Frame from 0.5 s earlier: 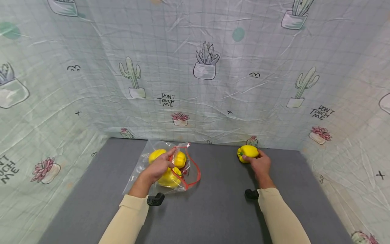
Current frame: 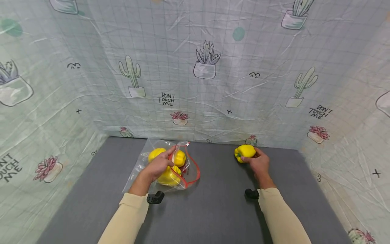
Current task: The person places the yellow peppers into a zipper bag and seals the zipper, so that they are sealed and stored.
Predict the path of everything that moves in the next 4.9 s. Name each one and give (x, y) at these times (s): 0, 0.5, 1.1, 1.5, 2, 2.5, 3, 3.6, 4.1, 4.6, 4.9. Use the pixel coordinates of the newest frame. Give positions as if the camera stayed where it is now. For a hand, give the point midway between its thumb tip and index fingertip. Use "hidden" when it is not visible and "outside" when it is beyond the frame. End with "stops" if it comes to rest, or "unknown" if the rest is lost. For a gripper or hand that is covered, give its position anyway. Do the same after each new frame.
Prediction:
yellow bell pepper: (245, 153) (243, 153) (239, 153) (237, 155) (232, 156) (229, 158) (224, 159) (218, 162) (214, 165) (208, 169) (205, 171)
right hand: (248, 153) (245, 152) (241, 153) (239, 154) (234, 155) (231, 157) (226, 158) (220, 161) (215, 164) (210, 167) (206, 169)

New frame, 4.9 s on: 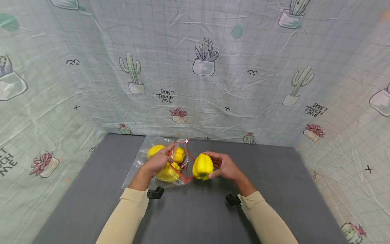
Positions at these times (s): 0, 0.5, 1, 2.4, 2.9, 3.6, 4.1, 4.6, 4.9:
yellow bell pepper: (203, 167) (198, 170) (195, 171) (190, 169) (188, 170) (184, 171) (182, 171) (180, 171) (177, 173)
right hand: (204, 165) (198, 168) (196, 168) (191, 165) (190, 168) (184, 171) stops

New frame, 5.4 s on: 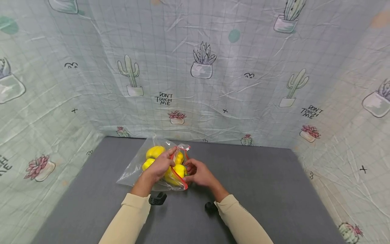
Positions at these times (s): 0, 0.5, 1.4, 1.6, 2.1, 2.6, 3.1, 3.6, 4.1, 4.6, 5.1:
yellow bell pepper: (175, 174) (173, 174) (171, 174) (169, 174) (168, 175) stops
left hand: (174, 156) (174, 156) (173, 155) (173, 155) (174, 153) (174, 154) (175, 154) (179, 154) (183, 150) (187, 142) (192, 142)
right hand: (182, 173) (180, 173) (178, 172) (177, 172) (177, 172) (185, 163) (191, 154) (193, 152) (196, 153) (197, 151) (195, 149)

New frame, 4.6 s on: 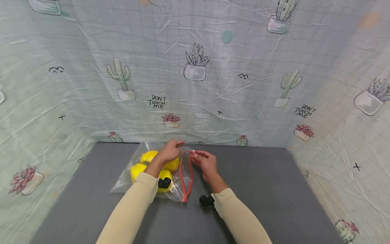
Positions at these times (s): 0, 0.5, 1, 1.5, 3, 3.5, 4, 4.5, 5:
right hand: (192, 154) (191, 152) (191, 150) (190, 150) (187, 145) stops

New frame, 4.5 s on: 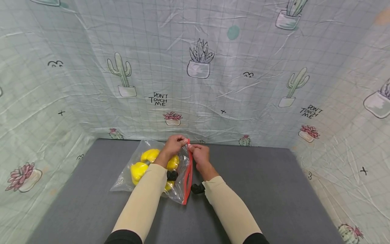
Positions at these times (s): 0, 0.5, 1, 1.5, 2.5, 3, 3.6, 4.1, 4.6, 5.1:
right hand: (187, 146) (188, 147) (188, 149) (188, 150) (188, 154) (188, 156) (189, 157) (188, 160) (188, 162) (188, 165)

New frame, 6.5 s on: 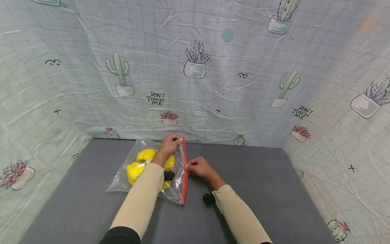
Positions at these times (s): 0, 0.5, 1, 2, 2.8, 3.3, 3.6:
right hand: (185, 170) (184, 173) (184, 175) (184, 180) (184, 184) (183, 187) (184, 189)

